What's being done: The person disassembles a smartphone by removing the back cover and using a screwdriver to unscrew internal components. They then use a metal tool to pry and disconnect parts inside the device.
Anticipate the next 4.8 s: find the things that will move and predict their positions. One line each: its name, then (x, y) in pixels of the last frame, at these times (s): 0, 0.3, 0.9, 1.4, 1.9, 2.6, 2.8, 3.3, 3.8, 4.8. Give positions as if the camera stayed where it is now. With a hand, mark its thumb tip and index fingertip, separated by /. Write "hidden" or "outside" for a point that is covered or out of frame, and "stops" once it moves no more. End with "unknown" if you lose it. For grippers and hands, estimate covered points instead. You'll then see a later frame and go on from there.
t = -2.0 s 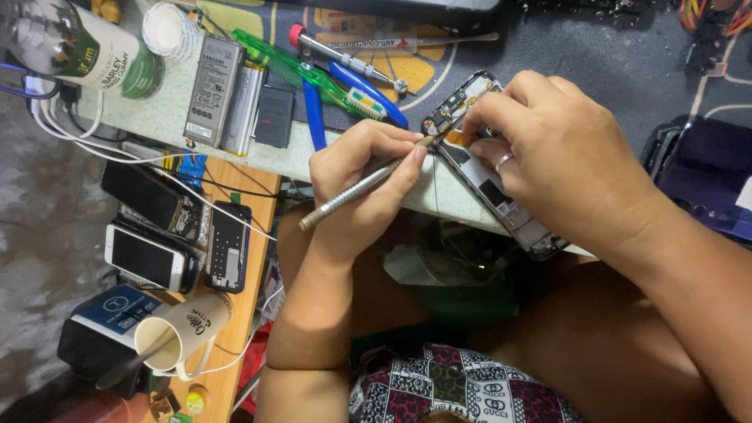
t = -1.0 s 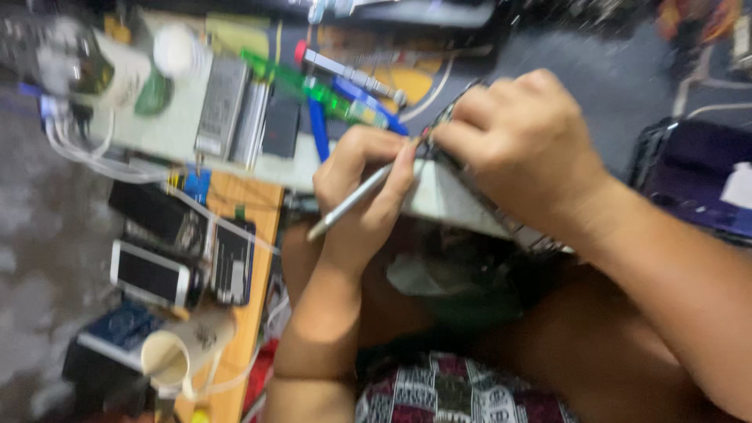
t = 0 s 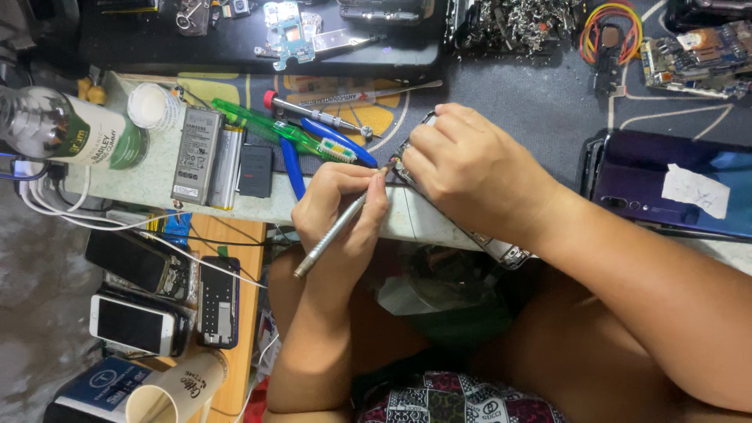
thin black flex strip: hidden hidden (431, 142) (456, 127) (592, 56) (552, 99) (541, 92) hidden hidden (496, 132)
right hand: (424, 171)/(424, 162) (431, 154)/(434, 142) (442, 119)/(456, 112) (475, 78)/(482, 84) (618, 57)/(583, 59) (589, 58)/(577, 68) (566, 84)/(557, 89) (543, 110)/(544, 98) (508, 132)/(518, 104) (512, 200)/(484, 188)

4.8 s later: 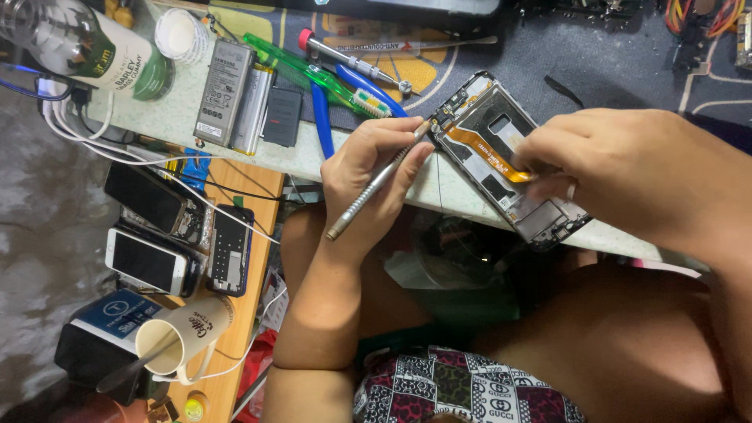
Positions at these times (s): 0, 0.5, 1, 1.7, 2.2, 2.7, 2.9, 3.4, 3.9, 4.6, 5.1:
silver metal pry knife: (377, 182) (383, 184) (386, 189) stops
orange flex cable: (489, 154) (497, 137) (489, 107) (491, 113) (536, 72) (623, 16) outside (653, 16) (624, 25) (586, 37) (560, 86)
right hand: (559, 180)/(529, 164) (579, 148)/(553, 113) (474, 153)/(486, 87) (486, 145)/(476, 133) (501, 113)/(494, 106) (592, 50)/(585, 73) outside/(690, 26) (652, 52)/(645, 48) outside (610, 32)/(587, 29) (637, 54)/(633, 42)

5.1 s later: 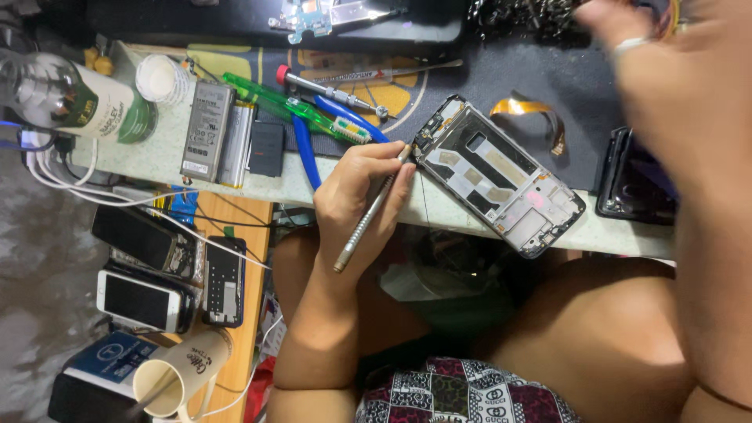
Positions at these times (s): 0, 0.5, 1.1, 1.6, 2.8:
silver metal pry knife: (372, 209) (373, 206) (377, 225) (377, 229) (373, 219)
left hand: (410, 163)/(395, 161) (414, 165)/(399, 161) (418, 184)/(405, 181) (420, 188)/(405, 183) (411, 178)/(394, 176)
right hand: (594, 68)/(589, 58) (483, 166)/(466, 142) (455, 190)/(452, 121) (454, 194)/(450, 113) (463, 238)/(450, 225)

